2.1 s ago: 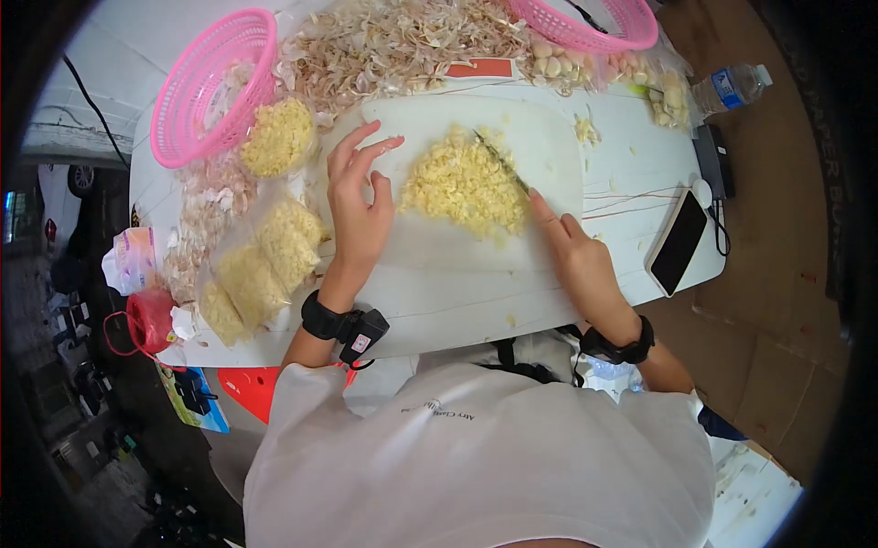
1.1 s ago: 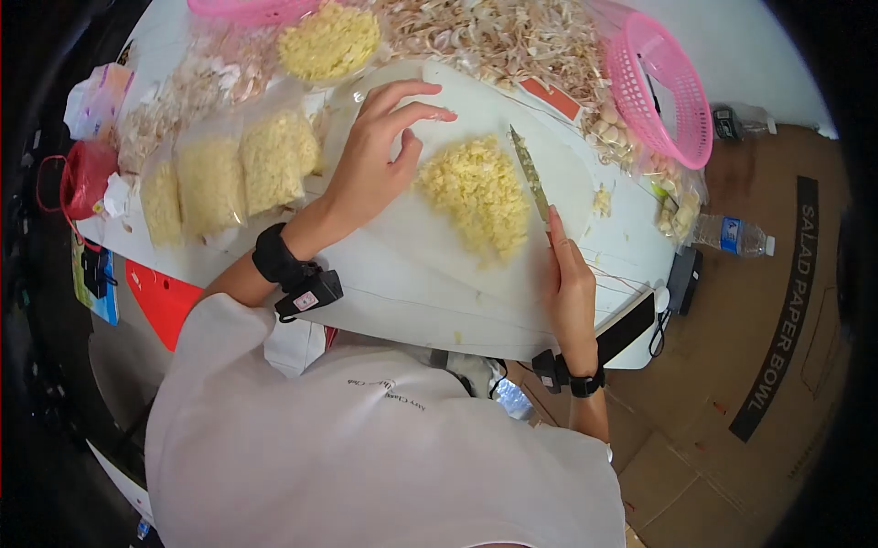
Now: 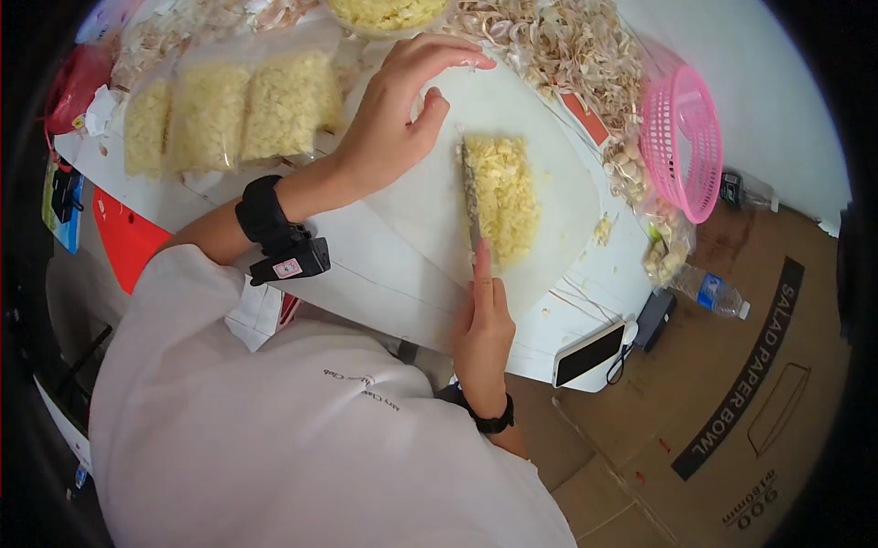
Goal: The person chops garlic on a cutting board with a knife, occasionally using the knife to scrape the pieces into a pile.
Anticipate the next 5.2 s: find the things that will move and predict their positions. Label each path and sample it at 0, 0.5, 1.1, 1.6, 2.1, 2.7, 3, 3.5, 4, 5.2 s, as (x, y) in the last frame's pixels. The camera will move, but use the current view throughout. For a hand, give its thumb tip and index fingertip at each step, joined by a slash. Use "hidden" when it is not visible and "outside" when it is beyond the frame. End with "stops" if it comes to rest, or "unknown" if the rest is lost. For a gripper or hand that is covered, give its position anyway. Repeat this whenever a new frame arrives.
red-handled kitchen knife: (475, 222) (495, 223) (515, 224) (497, 208) (521, 213) (519, 207) (507, 201) (517, 200) (508, 197) (504, 221)
left hand: (430, 92)/(484, 63) (429, 94)/(487, 73) (433, 96)/(491, 79) (432, 98)/(492, 82) (430, 101)/(490, 82) (434, 100)/(493, 60) (432, 102)/(493, 63) (431, 100)/(494, 73) (433, 101)/(497, 75) (435, 99)/(495, 65)
right hand: (471, 298)/(484, 241) (493, 294)/(507, 242) (500, 293)/(526, 241) (494, 288)/(506, 232) (514, 285)/(532, 235) (512, 279)/(532, 226) (510, 275)/(519, 221) (514, 271)/(529, 218) (506, 270)/(522, 214) (497, 295)/(518, 242)

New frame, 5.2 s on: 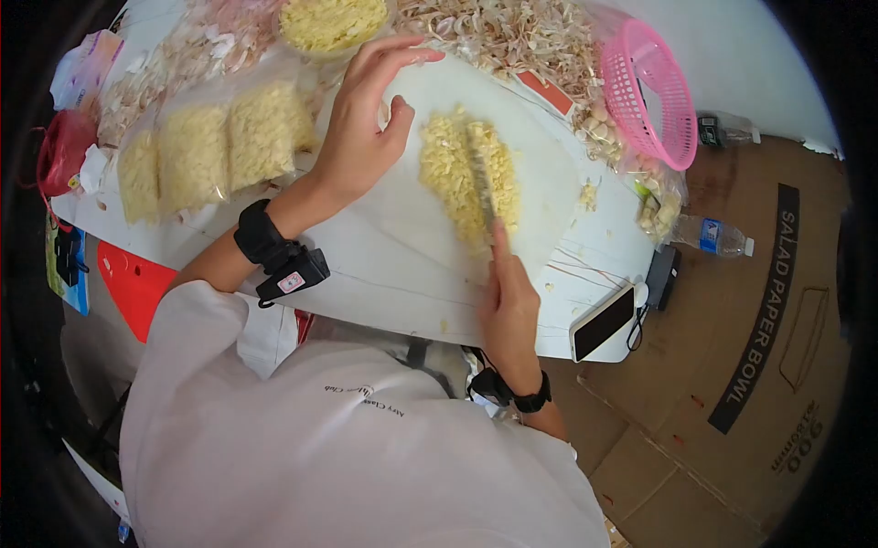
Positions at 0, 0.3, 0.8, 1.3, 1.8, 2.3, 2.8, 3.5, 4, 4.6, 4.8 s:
red-handled kitchen knife: (486, 203) (506, 214) (504, 213) (497, 213) (496, 212) (488, 210) (492, 211) (501, 228) (485, 236) (495, 240) (508, 248)
pile of chopped garlic: (468, 171) (470, 172) (470, 170) (470, 169) (470, 169) (470, 165) (478, 177) (483, 176) stops
right hand: (495, 276)/(501, 219) (516, 283)/(520, 237) (513, 279)/(522, 228) (512, 278)/(511, 232) (514, 279)/(510, 233) (505, 278)/(505, 227) (503, 277)/(504, 226) (499, 291)/(514, 243) (507, 307)/(502, 256) (514, 314)/(512, 265) (512, 315)/(519, 267)

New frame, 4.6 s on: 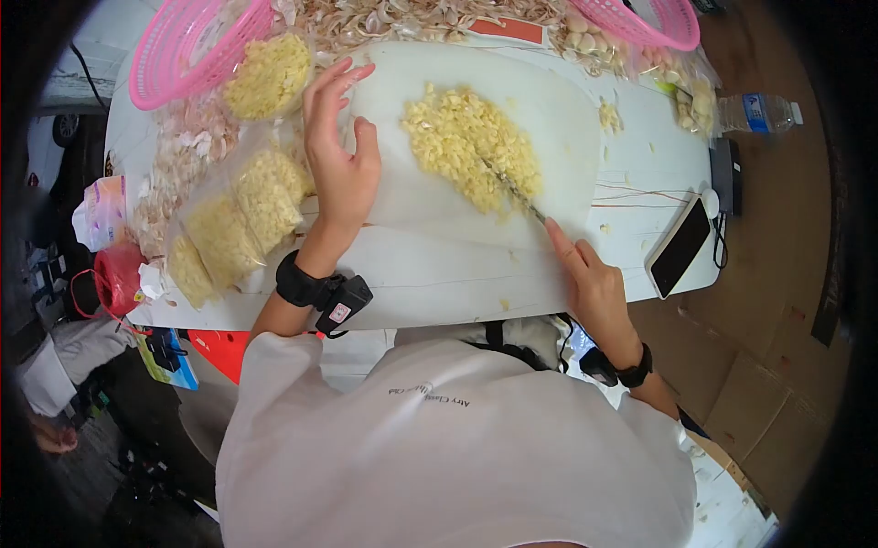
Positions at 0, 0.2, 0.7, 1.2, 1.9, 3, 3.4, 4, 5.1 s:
red-handled kitchen knife: (525, 201) (541, 204) (520, 203) (534, 205) (486, 214) (555, 159) (573, 141) (550, 162) (556, 155)
pile of chopped garlic: (471, 144) (470, 146) (474, 146) (477, 147) (477, 155) (492, 147) (492, 147) (484, 123) (487, 122)
left hand: (358, 120)/(367, 68) (355, 122)/(366, 70) (359, 123)/(367, 71) (362, 123)/(371, 72) (358, 122)/(367, 72) (367, 123)/(372, 75) (372, 125)/(376, 78) (362, 119)/(362, 72) (370, 123)/(391, 83)
right hand: (575, 270)/(549, 222) (573, 272)/(555, 222) (569, 272)/(542, 225) (571, 272)/(554, 224) (548, 269)/(516, 228) (566, 218)/(570, 174) (581, 192)/(586, 149) (553, 242)/(563, 187) (564, 231)/(575, 170)

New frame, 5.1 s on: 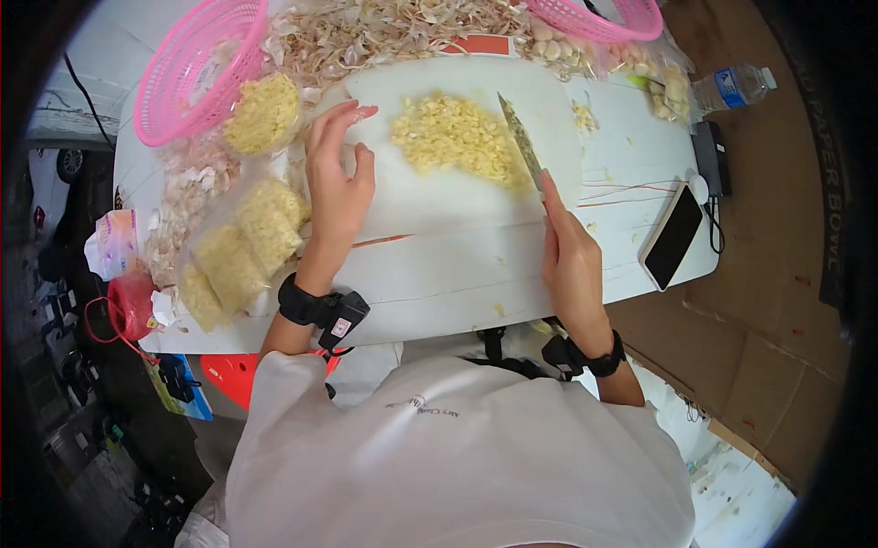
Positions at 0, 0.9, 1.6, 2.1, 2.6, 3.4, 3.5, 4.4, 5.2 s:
red-handled kitchen knife: (531, 160) (519, 156) (483, 148) (457, 158) (442, 160) (427, 151) (427, 146) (434, 145) (510, 89)
left hand: (356, 149)/(370, 111) (357, 150)/(374, 116) (361, 152)/(380, 118) (356, 150)/(373, 115) (354, 151)/(370, 113) (351, 145)/(332, 95) (352, 147)/(332, 96) (341, 142)/(337, 100) (341, 143)/(340, 101)
right hand: (549, 233)/(548, 171) (550, 227)/(535, 171) (525, 214)/(502, 155) (510, 232)/(479, 178) (497, 226)/(462, 175) (483, 218)/(451, 163) (477, 222)/(448, 163) (485, 218)/(455, 156) (556, 118)/(539, 92)

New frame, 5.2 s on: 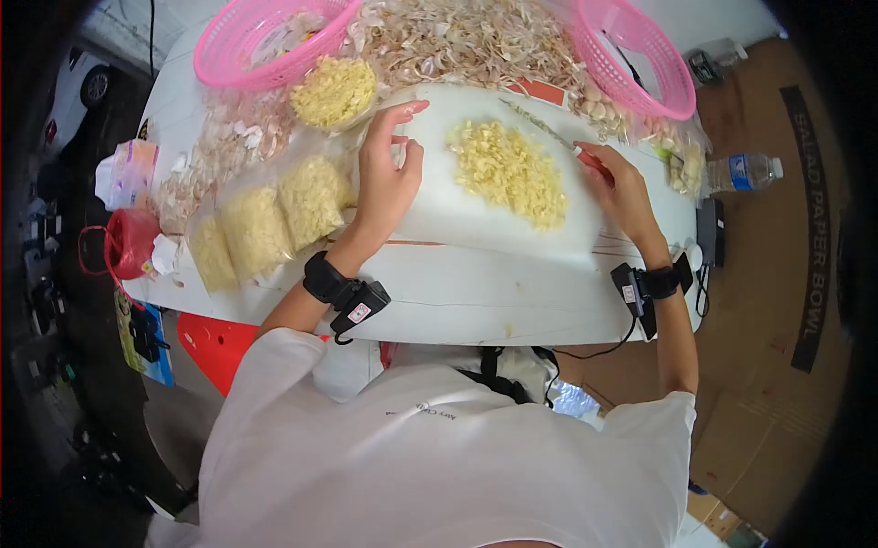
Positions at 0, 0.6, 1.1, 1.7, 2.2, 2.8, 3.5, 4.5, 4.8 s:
red-handled kitchen knife: (558, 137) (521, 123) (529, 130) (531, 132) (500, 188) (539, 171) (585, 209) (585, 244) (550, 225)
left hand: (406, 143)/(418, 104) (407, 146)/(415, 105) (408, 145)/(417, 107) (403, 143)/(403, 101) (401, 140)/(399, 96) (402, 143)/(402, 96) (403, 143)/(409, 101) (406, 144)/(411, 101) (408, 146)/(416, 104)
right hand: (591, 172)/(582, 145) (566, 144)/(542, 121) (569, 142)/(541, 122) (572, 155)/(547, 122) (527, 224)/(524, 195) (565, 229)/(556, 190) (588, 253)/(597, 215) (575, 290)/(598, 254) (541, 274)/(564, 232)

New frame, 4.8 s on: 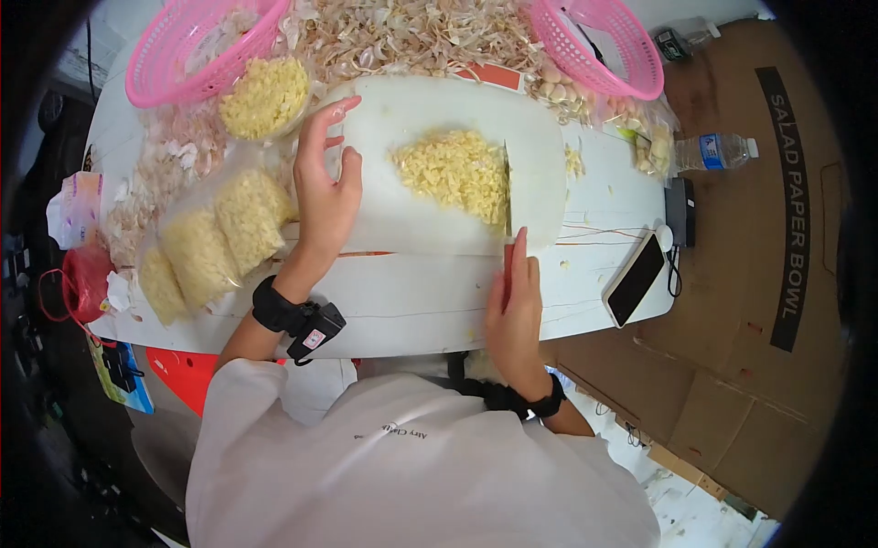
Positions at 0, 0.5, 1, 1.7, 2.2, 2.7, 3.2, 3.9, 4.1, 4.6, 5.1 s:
red-handled kitchen knife: (509, 222) (531, 243) (511, 194) (498, 203) (489, 211) (479, 207) (462, 196) (431, 176) (414, 182) (432, 173) (451, 169)
right hand: (503, 275)/(525, 229) (573, 250)/(560, 230) (561, 203)/(539, 185) (519, 255)/(519, 206) (526, 271)/(512, 220) (517, 267)/(500, 214) (508, 264)/(489, 208) (478, 244)/(455, 186) (472, 246)/(443, 190) (481, 237)/(455, 182) (494, 233)/(470, 176)

